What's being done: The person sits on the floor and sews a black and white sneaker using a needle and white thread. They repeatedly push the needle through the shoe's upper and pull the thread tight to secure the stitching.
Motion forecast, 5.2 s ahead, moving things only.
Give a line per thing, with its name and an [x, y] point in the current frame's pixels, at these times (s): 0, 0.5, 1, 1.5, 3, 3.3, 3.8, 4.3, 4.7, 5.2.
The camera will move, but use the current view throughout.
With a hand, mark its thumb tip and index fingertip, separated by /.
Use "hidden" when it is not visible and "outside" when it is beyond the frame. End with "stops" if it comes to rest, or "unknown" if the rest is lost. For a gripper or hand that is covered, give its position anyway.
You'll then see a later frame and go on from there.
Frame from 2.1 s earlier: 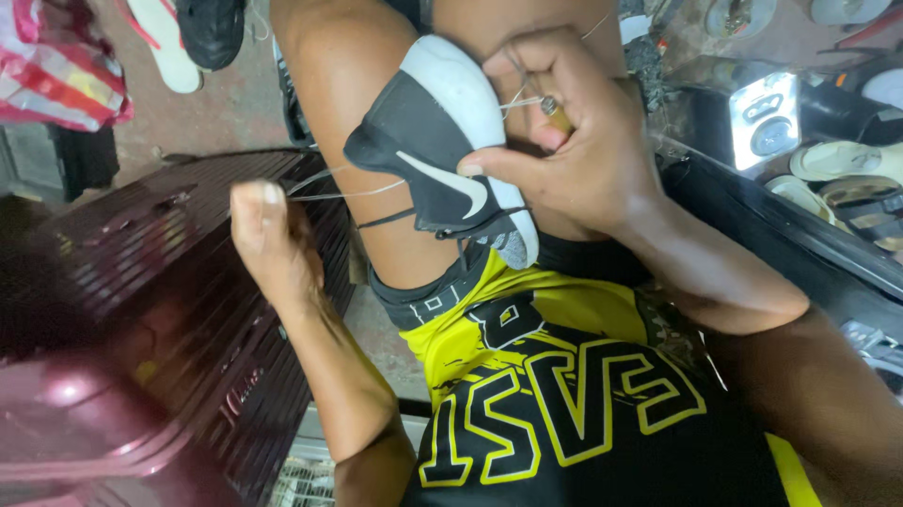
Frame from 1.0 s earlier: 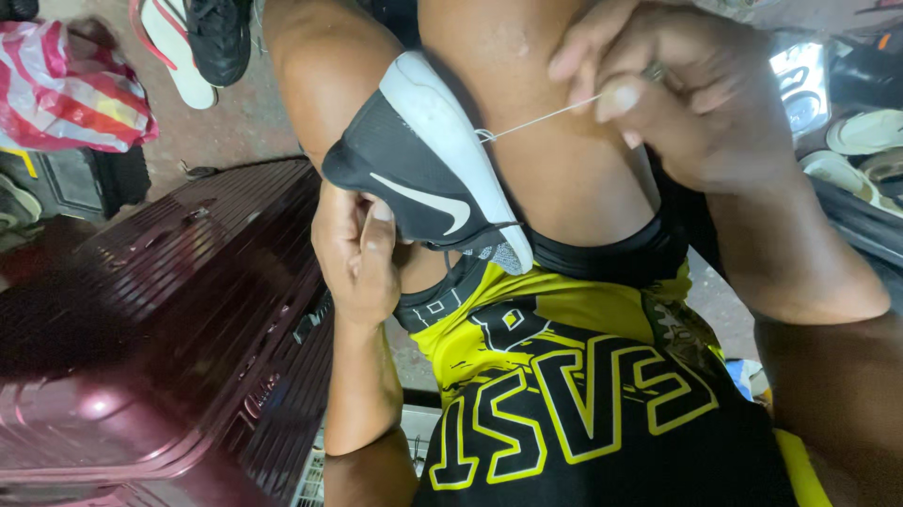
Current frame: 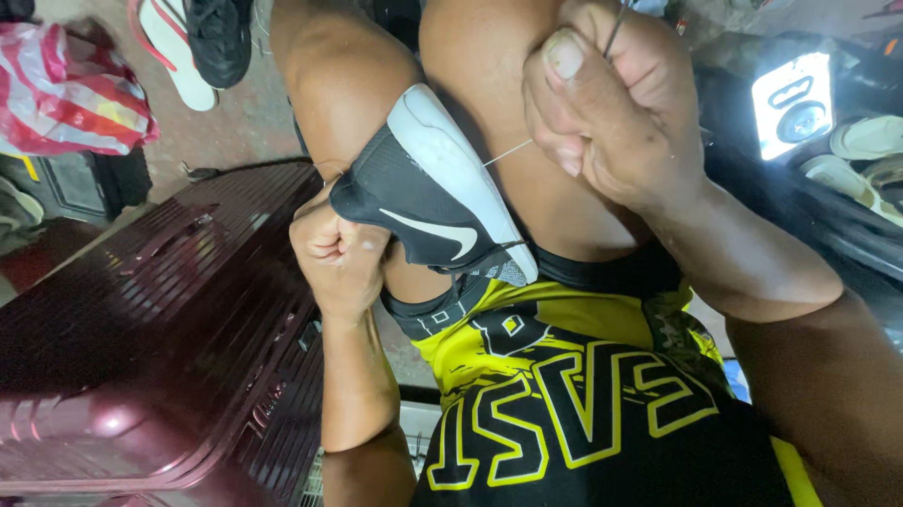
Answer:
black and white sneaker: [430, 187] [438, 198] [438, 198] [438, 198] [422, 205] [422, 219] [414, 216] [436, 211] [442, 196] [423, 198]
wooden-handled sewing awl: [608, 51] [610, 141] [593, 159] [584, 160] [648, 142] [538, 256] [508, 265] [573, 244] [566, 210] [529, 196]
white thread: [508, 152] [514, 149] [515, 139] [520, 134] [544, 103] stops
left hand: [382, 213]/[360, 244] [279, 390]/[299, 400] outside outside [377, 207]/[385, 164] [355, 224]/[375, 167] [361, 231]/[373, 178] [456, 238]/[438, 199] [475, 217]/[459, 195] [458, 222]/[441, 210]
right hand: [573, 50]/[591, 114] [622, 82]/[589, 110] [596, 104]/[575, 113] [587, 94]/[566, 116] [656, 142]/[639, 114] [502, 236]/[464, 231] [469, 250]/[429, 238] [547, 237]/[507, 222] [538, 203]/[506, 191] [539, 196]/[518, 188]

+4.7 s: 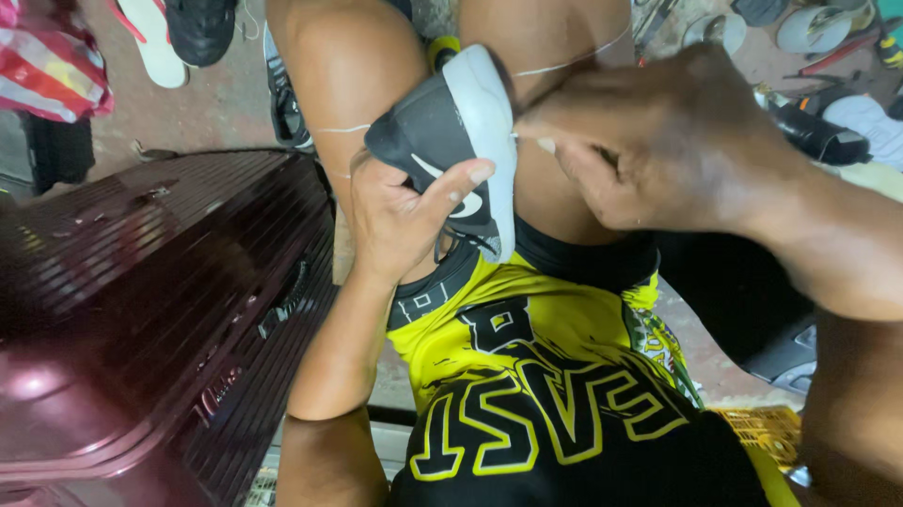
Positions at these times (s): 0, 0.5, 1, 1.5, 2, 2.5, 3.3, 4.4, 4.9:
black and white sneaker: [454, 144] [435, 144] [424, 141] [484, 140] [497, 141] [459, 147] [453, 142] [448, 142] [414, 123]
wooden-handled sewing awl: [586, 149] [547, 139] [505, 136] [597, 99] [622, 97] [597, 124] [587, 134] [691, 76] [657, 117]
white thread: [564, 65] [564, 65] [564, 65] [363, 174] [419, 192] [326, 145] [323, 137] [554, 95] [567, 122]
left hand: [485, 167]/[471, 143] [468, 171]/[452, 158] [452, 166]/[448, 153] [285, 172]/[292, 175] [372, 207]/[367, 207] [415, 160]/[430, 171] [435, 143]/[445, 156] [381, 169]/[389, 163] [576, 131]/[575, 118]
right hand: [557, 144]/[528, 126] [556, 141]/[537, 129] [493, 137]/[504, 128] [560, 111]/[565, 105] [582, 112]/[583, 98] [549, 130]/[547, 112] [539, 133]/[545, 117] [622, 94]/[703, 95] [608, 141]/[680, 125]

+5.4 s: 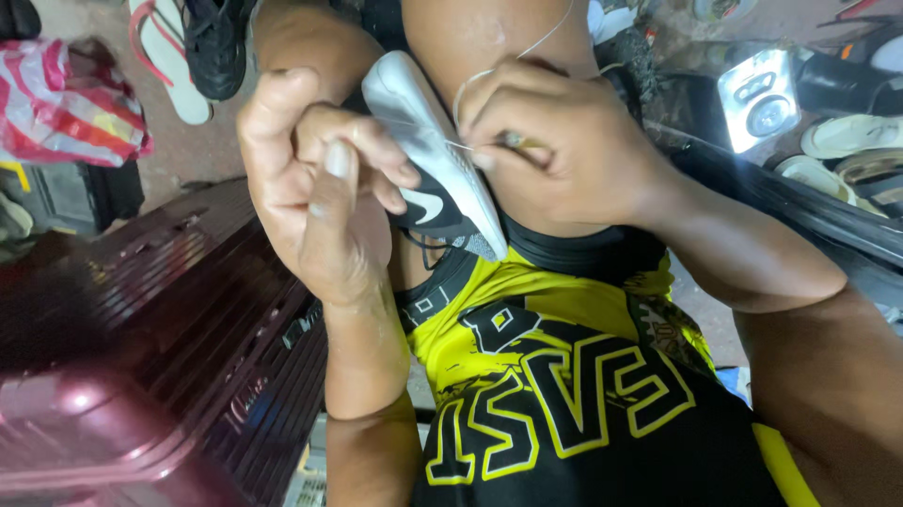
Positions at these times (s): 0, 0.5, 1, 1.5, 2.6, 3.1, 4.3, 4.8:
black and white sneaker: [430, 155] [430, 155] [430, 155] [430, 155] [392, 159] [409, 157] [402, 166] [402, 157]
wooden-handled sewing awl: [514, 141] [506, 143] [535, 126] [566, 107] [486, 114] [538, 126] [472, 27] [492, 4]
white thread: [454, 142] [465, 171] [466, 157] [481, 116] [295, 202] [456, 121] [427, 121] [430, 103]
left hand: [345, 149]/[313, 91] [492, 174]/[414, 85] [489, 180]/[392, 83] [319, 197]/[319, 185] [267, 196]/[259, 208] [374, 185]/[355, 181] [364, 198]/[337, 227] [337, 187]/[329, 208]
right hand: [482, 160]/[492, 150] [496, 137]/[514, 131] [817, 91]/[818, 86] [526, 130]/[501, 77] [422, 174]/[421, 73] [514, 202]/[481, 53] [458, 54]/[479, 88] [457, 26]/[481, 73]

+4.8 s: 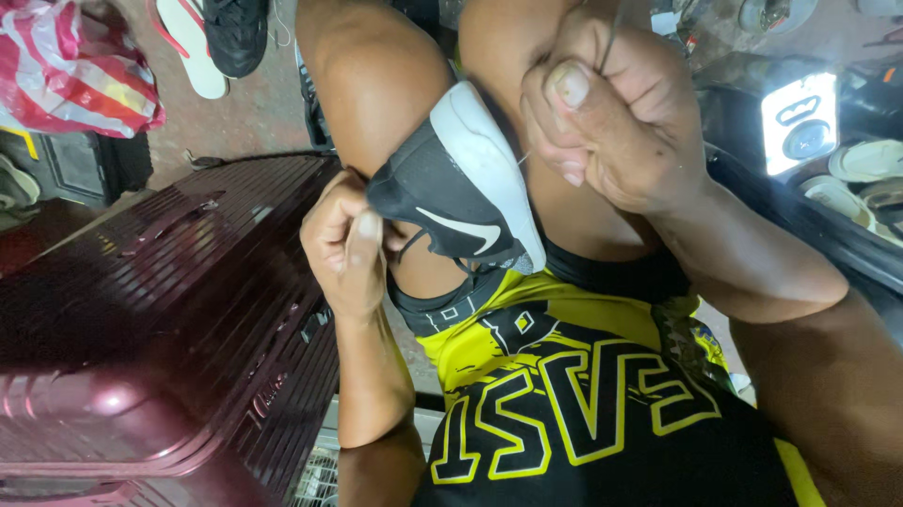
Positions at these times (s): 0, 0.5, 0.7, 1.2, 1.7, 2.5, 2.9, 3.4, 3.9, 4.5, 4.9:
black and white sneaker: [457, 180] [458, 198] [459, 200] [460, 191] [463, 180] [495, 185] [484, 170] [490, 172] [530, 164] [516, 180] [500, 186]
wooden-handled sewing awl: [604, 59] [741, 108] [654, 159] [553, 228] [612, 226] [639, 210] [601, 196] [641, 174] [680, 153] [659, 173] [630, 198]
white thread: [523, 156] [348, 243] [348, 243] [348, 243] [348, 243] [348, 243] [348, 243] [342, 200] [430, 250] [445, 270] [376, 264]
left hand: [390, 209]/[377, 227] [405, 212]/[417, 167] [404, 210]/[417, 169] [414, 208]/[422, 153] [462, 219]/[456, 172] [538, 224]/[521, 191] [528, 212]/[518, 191] [445, 240]/[432, 228] [423, 250]/[397, 217] [413, 250]/[434, 241] [476, 211]/[483, 210]
right hand: [565, 82]/[574, 123] [785, 53]/[742, 11] [676, 171]/[653, 136] [547, 227]/[509, 209] [572, 217]/[544, 195] [627, 217]/[598, 191] [613, 185]/[591, 182] [602, 180]/[606, 171] [637, 163]/[641, 154] [611, 181]/[612, 167] [602, 210]/[603, 195]

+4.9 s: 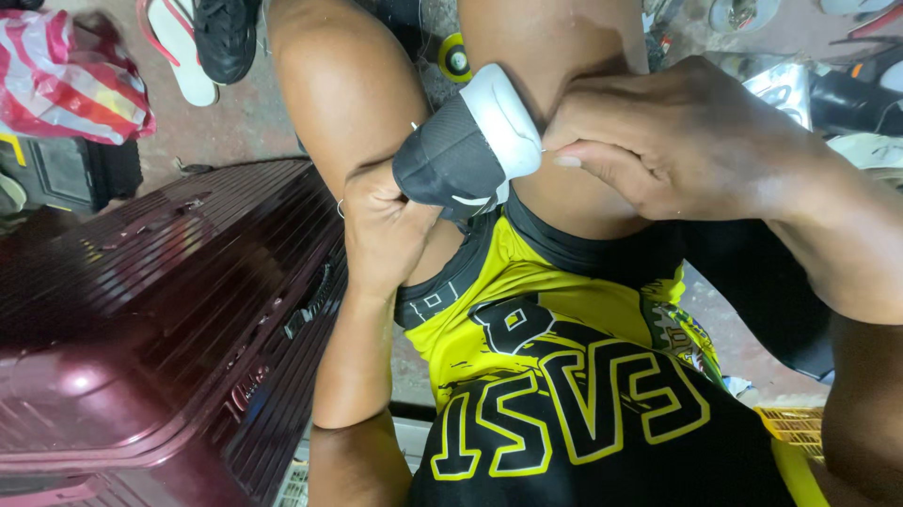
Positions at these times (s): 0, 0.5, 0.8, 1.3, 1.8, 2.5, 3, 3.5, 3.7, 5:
wooden-handled sewing awl: [593, 149] [581, 153] [569, 153] [549, 124] [566, 119] [671, 114] [600, 170] [535, 170] [563, 156] [589, 118]
white thread: [340, 208] [366, 186] [360, 189] [472, 195] [485, 184] [592, 123] [597, 147] [451, 175] [429, 181] [534, 167]
left hand: [448, 176]/[454, 176] [458, 188]/[451, 204] [461, 188]/[459, 195] [456, 187]/[458, 189] [455, 174]/[445, 198] [393, 199]/[377, 189] [520, 162]/[511, 144] [355, 173]/[341, 149] [346, 177]/[335, 154] [562, 210]/[491, 97]
right hand: [566, 164]/[566, 147] [568, 159]/[563, 151] [569, 159]/[563, 152] [574, 155]/[571, 132] [554, 148]/[620, 107] [635, 135]/[724, 115] [570, 217]/[588, 133] [520, 171]/[524, 164] [522, 166]/[520, 157] [552, 140]/[563, 129]

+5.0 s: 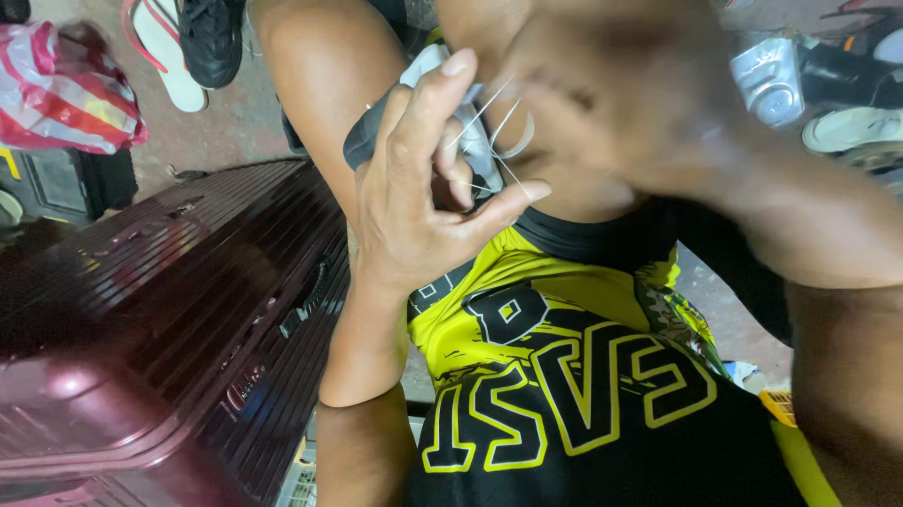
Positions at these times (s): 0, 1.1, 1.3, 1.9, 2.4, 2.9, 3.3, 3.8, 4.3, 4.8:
wooden-handled sewing awl: [562, 90] [577, 126] [609, 101] [512, 110] [531, 118] [526, 127] [622, 54] [542, 19] outside [597, 79]
white thread: [494, 130] [508, 120] [542, 100] [327, 205] [491, 112] [479, 130] [527, 106] [484, 124] [497, 114] [501, 103]
left hand: [541, 187]/[453, 66] [415, 174]/[400, 143] [354, 184]/[369, 171] [279, 211]/[285, 270] [360, 195]/[328, 158] [379, 178]/[372, 194] [330, 186]/[354, 190] [404, 185]/[367, 210] [374, 176]/[340, 217] [432, 165]/[430, 141]
right hand: [526, 115]/[536, 102] [584, 129]/[563, 101] [569, 140]/[567, 71] [441, 152]/[445, 73] [481, 170]/[487, 57] [491, 164]/[487, 85] [567, 78]/[586, 95] [528, 56]/[535, 90] [517, 26]/[548, 72] [633, 21]/[557, 78]

